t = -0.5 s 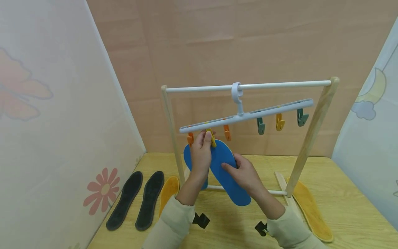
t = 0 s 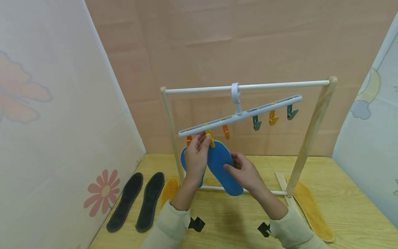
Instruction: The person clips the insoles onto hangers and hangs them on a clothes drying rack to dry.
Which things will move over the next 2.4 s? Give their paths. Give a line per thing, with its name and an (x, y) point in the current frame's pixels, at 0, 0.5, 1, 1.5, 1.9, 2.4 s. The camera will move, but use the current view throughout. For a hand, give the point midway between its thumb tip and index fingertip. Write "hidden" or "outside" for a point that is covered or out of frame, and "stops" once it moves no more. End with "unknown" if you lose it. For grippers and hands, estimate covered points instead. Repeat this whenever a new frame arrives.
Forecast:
blue insole: (223, 168) (214, 165) (219, 162) stops
left hand: (210, 134) (206, 137) (206, 141) (220, 143) (227, 131) unknown
right hand: (229, 161) (232, 162) (244, 164) (263, 171) (280, 183) unknown

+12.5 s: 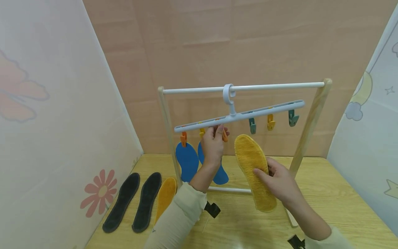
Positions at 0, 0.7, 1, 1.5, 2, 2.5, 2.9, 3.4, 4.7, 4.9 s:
yellow fleece insole: (256, 173) (249, 173) (247, 173) (243, 172) (240, 170) (238, 169) (238, 165) (230, 157) stops
left hand: (227, 125) (227, 125) (226, 125) (226, 125) (226, 125) (228, 128) (227, 132) (227, 148) (211, 189) (200, 192)
right hand: (258, 167) (251, 167) (248, 167) (244, 167) (242, 165) (240, 165) (243, 163) (255, 142) (250, 116) (250, 116)

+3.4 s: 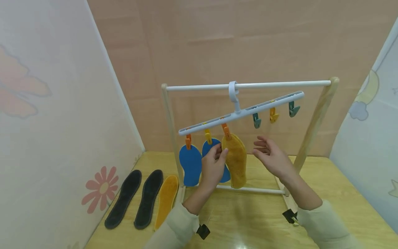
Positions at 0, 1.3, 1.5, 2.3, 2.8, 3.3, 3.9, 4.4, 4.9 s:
yellow fleece insole: (166, 201) (166, 201) (166, 201) (166, 201) (180, 213) (183, 217) (185, 218) (187, 215) (185, 210)
left hand: (230, 147) (212, 187) (201, 189) (170, 206) (173, 213) (172, 218) (172, 216) (172, 210) (168, 205)
right hand: (259, 143) (256, 115) (256, 116) (255, 116) (254, 114) stops

